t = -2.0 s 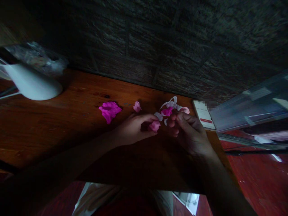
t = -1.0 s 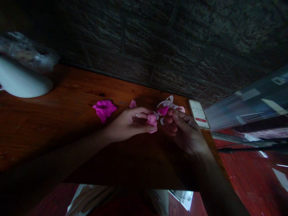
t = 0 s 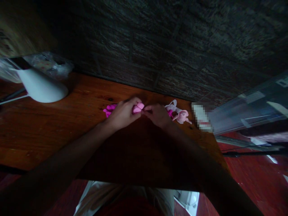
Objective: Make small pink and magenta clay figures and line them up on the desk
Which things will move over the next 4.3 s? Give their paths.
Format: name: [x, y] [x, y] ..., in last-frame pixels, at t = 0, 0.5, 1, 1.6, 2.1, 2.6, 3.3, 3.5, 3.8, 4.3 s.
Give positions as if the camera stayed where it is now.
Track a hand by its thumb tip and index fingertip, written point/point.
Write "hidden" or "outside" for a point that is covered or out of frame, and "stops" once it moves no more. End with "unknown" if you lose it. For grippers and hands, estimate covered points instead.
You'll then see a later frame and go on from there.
small pink clay figure: [139, 107] [137, 106] [136, 105] [145, 108] [146, 111] [142, 110] [129, 95] [129, 95] [131, 95] [146, 111]
left hand: [140, 112]/[142, 106] [139, 112]/[141, 105] [138, 111]/[140, 104] [152, 111]/[150, 103] [151, 110]/[151, 106] [145, 104]/[148, 103] [134, 90]/[133, 90] [134, 90]/[133, 91] [136, 92]/[135, 91] [156, 111]/[152, 106]
right hand: [143, 112]/[141, 115] [143, 110]/[140, 112] [147, 109]/[145, 110] [155, 110]/[153, 110] [156, 113]/[151, 111] [157, 111]/[153, 110] [135, 113]/[131, 112] [136, 110]/[133, 110] [151, 102]/[150, 102] [168, 112]/[168, 108]

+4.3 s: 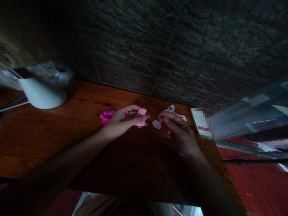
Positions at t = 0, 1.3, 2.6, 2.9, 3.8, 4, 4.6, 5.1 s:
small pink clay figure: [141, 117] [148, 122] [150, 127] [151, 129] [151, 131] [151, 131] [151, 132] [149, 128]
left hand: [150, 118]/[147, 112] [153, 122]/[156, 116] [156, 128]/[156, 123] [156, 132]/[157, 126] [156, 133]/[157, 127] [156, 133]/[157, 127] [156, 137]/[159, 129] [153, 121]/[157, 119]
right hand: [163, 118]/[162, 114] [170, 118]/[166, 117] [160, 124]/[159, 125] [158, 124]/[156, 122] [156, 127]/[151, 123] [156, 127]/[151, 124] [155, 129]/[152, 126] [160, 123]/[158, 117]

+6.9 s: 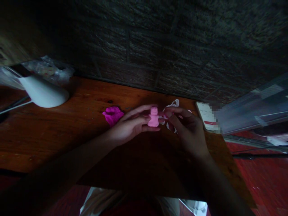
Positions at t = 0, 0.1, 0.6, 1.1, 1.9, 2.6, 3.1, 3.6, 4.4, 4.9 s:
small pink clay figure: [153, 117] [151, 112] [150, 115] [151, 117] [146, 127] stops
flat piece of pink clay: hidden hidden hidden [136, 113] [147, 117] [144, 101] [138, 95] [140, 97] [167, 105] [156, 116]
left hand: [152, 118]/[157, 106] [149, 114]/[154, 102] [149, 117]/[153, 107] [138, 118]/[143, 116] [150, 116]/[152, 112] [143, 101]/[146, 100] [134, 97]/[136, 95] [139, 99]/[140, 98] [169, 107]/[168, 101] [164, 117]/[159, 117]
right hand: [164, 115]/[164, 112] [162, 115]/[162, 112] [150, 123]/[151, 116] [148, 125]/[149, 119] [157, 122]/[155, 113] [156, 109]/[155, 103] [137, 109]/[138, 106] [144, 108]/[141, 108] [166, 111]/[159, 106] [156, 125]/[158, 103]

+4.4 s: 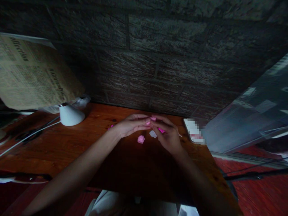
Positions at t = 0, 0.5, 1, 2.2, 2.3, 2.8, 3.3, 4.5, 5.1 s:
flat piece of pink clay: [151, 121] [145, 128] [149, 124] [149, 129] [148, 130] [146, 131] [146, 128] [146, 127] [140, 131]
left hand: [151, 122]/[153, 119] [149, 129]/[148, 130] [151, 128]/[151, 131] [146, 131]/[146, 133] [147, 132]/[146, 132] [146, 131]/[142, 135] [145, 127]/[147, 127] [147, 131]/[145, 129] [140, 131]/[136, 133]
right hand: [151, 125]/[146, 122] [145, 134]/[146, 120] [150, 127]/[150, 123] [146, 134]/[146, 131] [148, 133]/[146, 131] [147, 132]/[145, 128] [146, 133]/[147, 126] [145, 132]/[144, 129] [140, 136]/[138, 138]

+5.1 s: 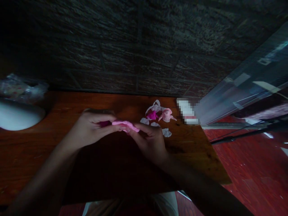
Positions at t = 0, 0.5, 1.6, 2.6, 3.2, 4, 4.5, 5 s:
flat piece of pink clay: [126, 125] [130, 121] [131, 124] [133, 120] [132, 121] [134, 114] [136, 116] [135, 117]
left hand: [125, 126]/[120, 129] [128, 121]/[120, 131] [131, 119]/[125, 129] [130, 119]/[122, 132] [129, 115]/[122, 126] [134, 118]/[131, 124] [136, 122]/[134, 133] [133, 120]/[129, 131]
right hand: [126, 131]/[124, 134] [129, 127]/[126, 128] [133, 123]/[132, 117] [135, 120]/[131, 121] [134, 121]/[132, 118] [136, 117]/[135, 115] [136, 116]/[136, 121] [135, 117]/[135, 120]

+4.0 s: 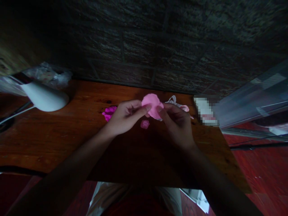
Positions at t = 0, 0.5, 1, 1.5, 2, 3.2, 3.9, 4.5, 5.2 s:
flat piece of pink clay: [153, 106] [155, 109] [154, 110] [152, 112] [152, 113] [150, 116] [151, 112] [158, 107] [152, 109]
left hand: [153, 110]/[148, 117] [154, 115]/[150, 126] [151, 112]/[145, 123] [154, 114]/[148, 119] [153, 114]/[146, 121] [152, 116]/[150, 122] [153, 117]/[148, 124] [152, 114]/[146, 124] [152, 112]/[150, 108]
right hand: [155, 109]/[154, 108] [155, 108]/[153, 114] [155, 109]/[153, 112] [152, 113]/[151, 111] [153, 114]/[152, 115] [150, 116]/[149, 116] [153, 114]/[153, 113] [156, 109]/[154, 113] [153, 113]/[153, 109]

